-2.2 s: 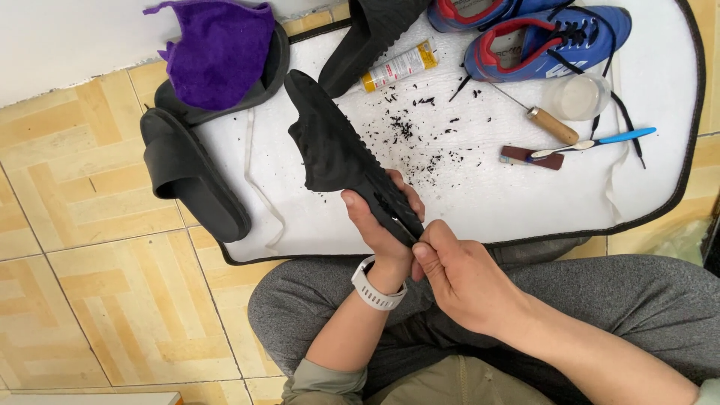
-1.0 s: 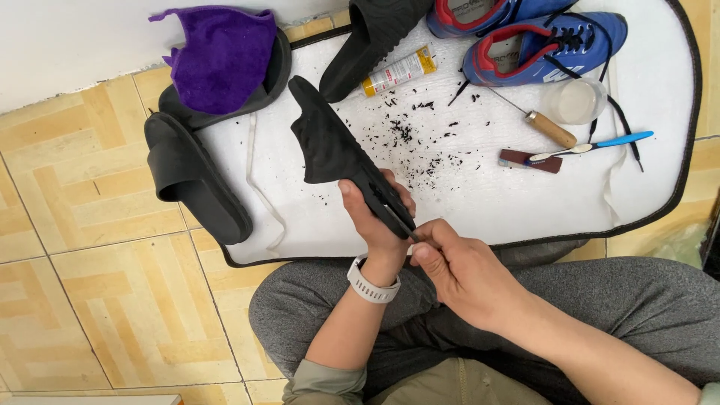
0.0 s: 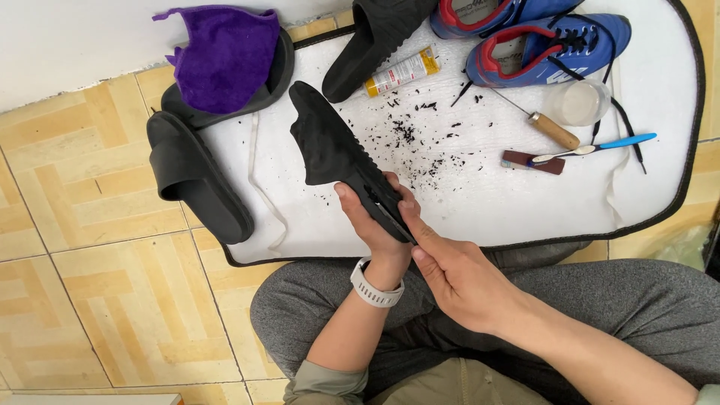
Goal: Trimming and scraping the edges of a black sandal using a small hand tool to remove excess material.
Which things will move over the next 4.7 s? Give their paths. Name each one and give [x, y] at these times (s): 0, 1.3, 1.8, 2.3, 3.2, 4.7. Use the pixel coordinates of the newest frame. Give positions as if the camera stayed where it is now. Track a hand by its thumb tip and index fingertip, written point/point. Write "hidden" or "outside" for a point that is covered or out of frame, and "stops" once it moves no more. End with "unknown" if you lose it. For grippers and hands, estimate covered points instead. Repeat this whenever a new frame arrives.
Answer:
black textured slide sandal: [347, 161] [355, 157] stops
carving tool with pale wooden handle: [408, 236] [409, 224] [412, 219] [411, 219] [412, 221] [415, 227]
left hand: [340, 189]/[383, 181] [353, 183]/[394, 181] [365, 184]/[381, 175] [362, 181]/[389, 182] [358, 177]/[385, 175] [357, 172]/[380, 176]
right hand: [419, 254]/[405, 204] [422, 259]/[420, 204] [422, 253]/[423, 204] [420, 255]/[420, 202] [423, 254]/[419, 200] [420, 241]/[413, 191]

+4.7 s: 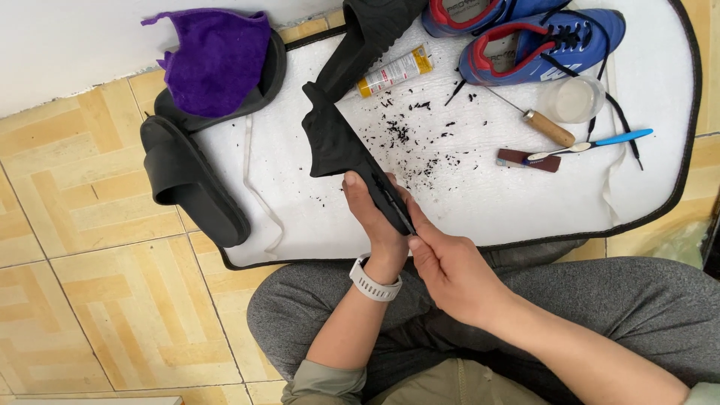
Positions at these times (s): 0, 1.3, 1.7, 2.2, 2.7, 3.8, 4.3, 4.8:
black textured slide sandal: [352, 158] [332, 157] [338, 154] [333, 160] stops
carving tool with pale wooden handle: [408, 230] [409, 243] [417, 244] [411, 246] [411, 246] [398, 242] [397, 237] [394, 236]
left hand: [350, 175]/[374, 178] [328, 180]/[371, 182] [340, 178]/[360, 183] [325, 175]/[367, 183] stops
right hand: [414, 244]/[407, 193] [417, 272]/[413, 216] [450, 288]/[429, 226] [444, 287]/[424, 231] [440, 288]/[422, 232] [406, 272]/[402, 226] [409, 260]/[404, 228] [407, 266]/[398, 225]

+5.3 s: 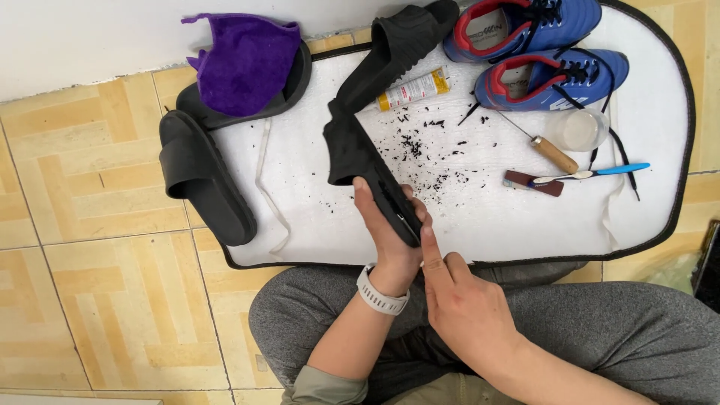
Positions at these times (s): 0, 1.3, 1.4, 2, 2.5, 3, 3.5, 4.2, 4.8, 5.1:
carving tool with pale wooden handle: [417, 241] [422, 243] [422, 244] [423, 238] [426, 233] [433, 247] stops
left hand: [358, 181]/[403, 196] [365, 175]/[389, 191] [365, 174]/[387, 190] [369, 179]/[387, 193] [373, 177]/[389, 191] [374, 182]/[389, 193] [363, 184]/[401, 192] [363, 176]/[389, 183] [379, 177]/[407, 191] [379, 177]/[405, 189]
right hand: [427, 274]/[427, 230] [432, 279]/[432, 234] [432, 280]/[432, 235] [435, 275]/[434, 230] [431, 270]/[437, 223] [436, 259]/[426, 213] [435, 266]/[419, 222] [431, 274]/[428, 228] [428, 261]/[424, 238] [436, 268]/[423, 230]

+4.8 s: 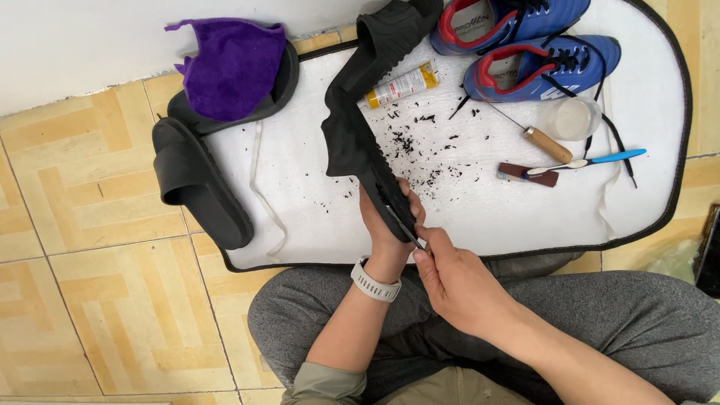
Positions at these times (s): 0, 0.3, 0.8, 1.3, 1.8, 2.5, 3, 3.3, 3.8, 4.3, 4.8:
carving tool with pale wooden handle: [420, 244] [420, 247] [424, 231] [419, 227] [419, 232] [418, 230] [418, 240] [417, 236] [419, 239] [419, 249] [420, 240]
left hand: [368, 175]/[396, 187] [369, 174]/[394, 186] [362, 174]/[372, 193] [359, 175]/[371, 188] [358, 176]/[371, 189] [359, 174]/[372, 181] [353, 176]/[396, 184] [362, 176]/[380, 180] [364, 173]/[376, 176] [362, 170]/[390, 185] [372, 173]/[387, 181]
right hand: [417, 257]/[414, 234] [425, 264]/[412, 226] [423, 247]/[437, 206] [419, 251]/[429, 210] [420, 254]/[431, 213] [426, 237]/[407, 208] [423, 239]/[414, 207] [421, 243]/[418, 208] [420, 249]/[417, 209] [424, 266]/[411, 221] [422, 253]/[422, 204]

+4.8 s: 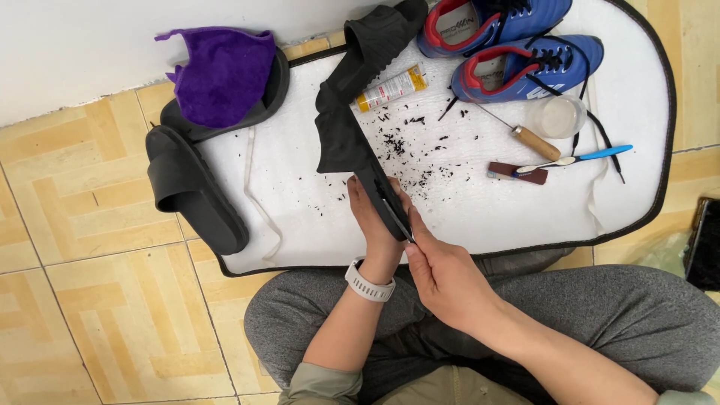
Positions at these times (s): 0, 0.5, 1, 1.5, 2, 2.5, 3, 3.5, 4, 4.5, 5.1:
black textured slide sandal: [358, 159] [360, 160] [357, 159] [352, 158] [360, 157] [355, 157] [376, 136] [333, 130] [309, 135] [299, 139] [300, 139]
carving tool with pale wooden handle: [409, 239] [411, 233] [408, 234] [407, 234] [415, 227] [411, 230] [448, 256] [480, 190] [490, 190] stops
blue and white toothbrush: [575, 159] [575, 159] [575, 159] [575, 159] [575, 159] [575, 159] [575, 159] [575, 159] [575, 159] [565, 171] [588, 174]
left hand: [361, 174]/[376, 182] [358, 173]/[370, 183] [354, 175]/[369, 180] [349, 173]/[364, 180] [352, 172]/[364, 183] [353, 169]/[368, 178] [359, 165]/[355, 148] [321, 153]/[324, 160] [297, 159]/[308, 166] [295, 160]/[309, 167] [298, 161]/[315, 174]
right hand: [411, 252]/[410, 204] [413, 247]/[413, 202] [416, 241]/[417, 200] [413, 240]/[415, 203] [415, 238]/[423, 197] [417, 236]/[394, 210] [440, 237]/[406, 235] [484, 195]/[486, 188] [547, 164]/[545, 166] [590, 161]/[586, 172] [616, 173]/[604, 171]

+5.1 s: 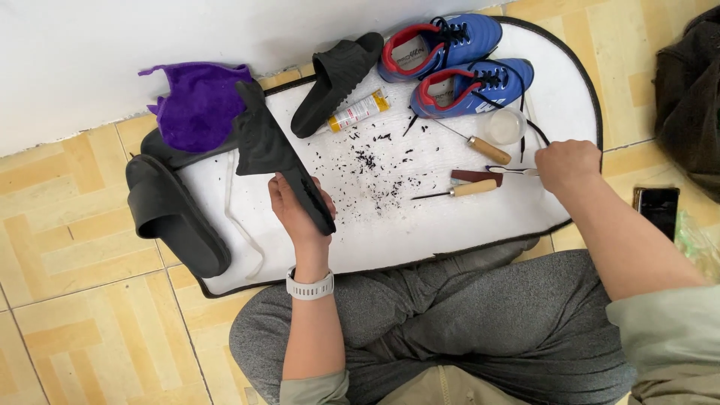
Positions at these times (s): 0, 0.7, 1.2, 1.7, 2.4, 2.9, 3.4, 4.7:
black textured slide sandal: [280, 155] [283, 157] [283, 166] [272, 162] [265, 166] [259, 166] [289, 175] [296, 177]
awl with brown wooden handle: [472, 142] [459, 151] [388, 250] [409, 230] [401, 232] [403, 240] [394, 237] [401, 217]
left hand: [280, 175]/[295, 186] [281, 176]/[298, 182] [286, 182]/[308, 190] [283, 188]/[294, 192] [278, 192]/[280, 186] [270, 192]/[273, 188] [290, 190]/[313, 203] [299, 190]/[313, 195]
right hand: [562, 171]/[553, 171] [465, 162]/[469, 150] [394, 265]/[381, 240] [413, 244]/[407, 216] [406, 244]/[403, 224] [409, 253]/[408, 234] [389, 249]/[388, 222] [401, 223]/[403, 213]

